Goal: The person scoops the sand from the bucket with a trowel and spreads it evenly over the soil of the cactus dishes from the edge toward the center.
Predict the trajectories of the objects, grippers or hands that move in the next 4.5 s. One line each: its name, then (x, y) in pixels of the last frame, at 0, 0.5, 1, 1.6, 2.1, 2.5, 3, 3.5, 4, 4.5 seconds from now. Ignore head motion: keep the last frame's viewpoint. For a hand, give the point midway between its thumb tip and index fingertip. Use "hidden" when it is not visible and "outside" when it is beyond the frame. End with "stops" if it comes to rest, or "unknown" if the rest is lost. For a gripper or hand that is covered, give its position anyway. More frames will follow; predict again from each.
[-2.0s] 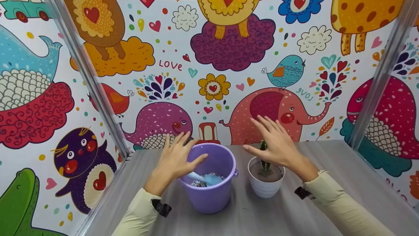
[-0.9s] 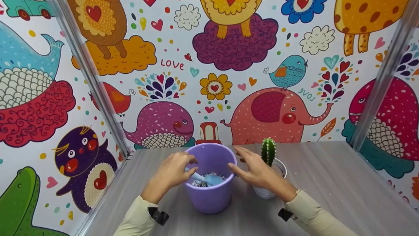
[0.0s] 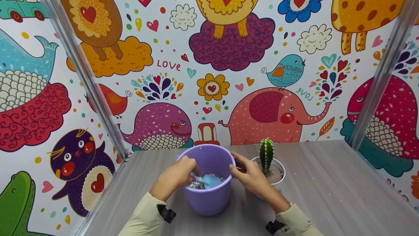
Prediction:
light blue plastic trowel: (206, 180) (200, 177) (204, 180) (204, 179) (209, 175) (210, 174) (209, 170) (208, 169) (206, 166) (206, 165)
left hand: (194, 181) (190, 177) (193, 175) (194, 177) (200, 177) (201, 177) (199, 173) (198, 173) (196, 171) (195, 170)
right hand: (228, 162) (229, 162) (229, 163) (230, 162) (229, 163) (230, 162) (230, 163) (230, 163) (236, 168) (256, 175)

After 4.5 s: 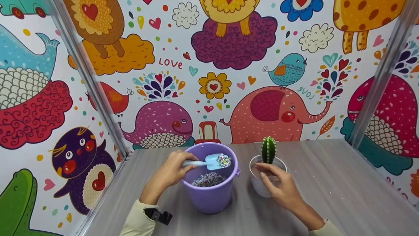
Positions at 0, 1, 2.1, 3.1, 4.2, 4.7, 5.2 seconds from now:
light blue plastic trowel: (208, 163) (222, 157) (240, 159) (243, 160) (245, 162) stops
left hand: (197, 168) (211, 162) (232, 162) (235, 162) (237, 162) (234, 158) (237, 157)
right hand: (258, 173) (276, 169) (274, 174) (273, 175) unknown

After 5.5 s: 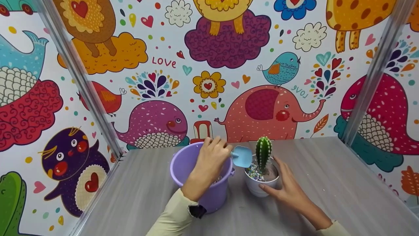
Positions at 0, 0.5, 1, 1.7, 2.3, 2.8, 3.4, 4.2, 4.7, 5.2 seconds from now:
light blue plastic trowel: (240, 156) (225, 151) (213, 155) (202, 159) (198, 168) (194, 174) (198, 178) (206, 174) (206, 172) (204, 167)
left hand: (227, 155) (213, 155) (201, 161) (190, 163) (186, 169) (186, 167) (189, 174) (197, 175) (198, 173) (194, 170)
right hand: (266, 174) (266, 170) (258, 174) (231, 171) (226, 165) stops

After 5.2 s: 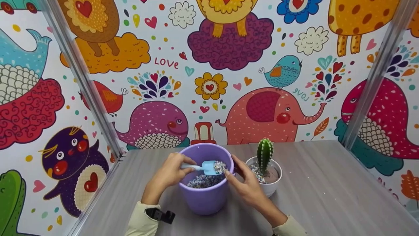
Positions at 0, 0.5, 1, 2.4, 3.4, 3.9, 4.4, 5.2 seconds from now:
light blue plastic trowel: (206, 168) (204, 165) (204, 165) (211, 160) (234, 164) (241, 166) (244, 168) (246, 170)
left hand: (195, 171) (193, 170) (194, 170) (199, 166) (223, 167) (232, 169) (235, 170) (237, 171)
right hand: (228, 167) (229, 167) (229, 170) (272, 172) (269, 175) stops

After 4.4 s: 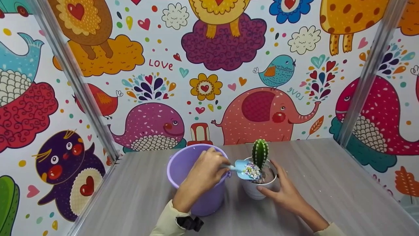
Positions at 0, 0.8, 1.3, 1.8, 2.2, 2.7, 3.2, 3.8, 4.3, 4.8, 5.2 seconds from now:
light blue plastic trowel: (240, 168) (241, 169) (244, 172) (244, 171) (242, 170) (239, 164) (236, 160) (236, 157) (230, 153) (220, 156) (207, 161)
left hand: (231, 171) (232, 171) (236, 173) (235, 174) (233, 172) (229, 167) (228, 165) (227, 161) (218, 158) (207, 162) (194, 168)

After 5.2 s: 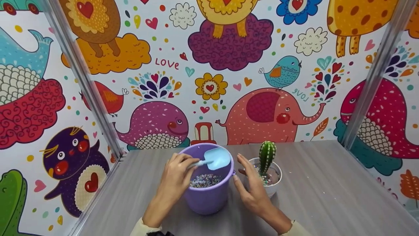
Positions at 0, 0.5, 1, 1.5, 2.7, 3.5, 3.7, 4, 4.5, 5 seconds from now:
light blue plastic trowel: (211, 160) (204, 170) (196, 182) (198, 182) (206, 173) (202, 170) (199, 179) (200, 181) (202, 181) (205, 176)
left hand: (198, 167) (192, 173) (189, 175) (192, 175) (196, 176) (193, 172) (191, 171) (191, 177) (195, 180) (198, 176)

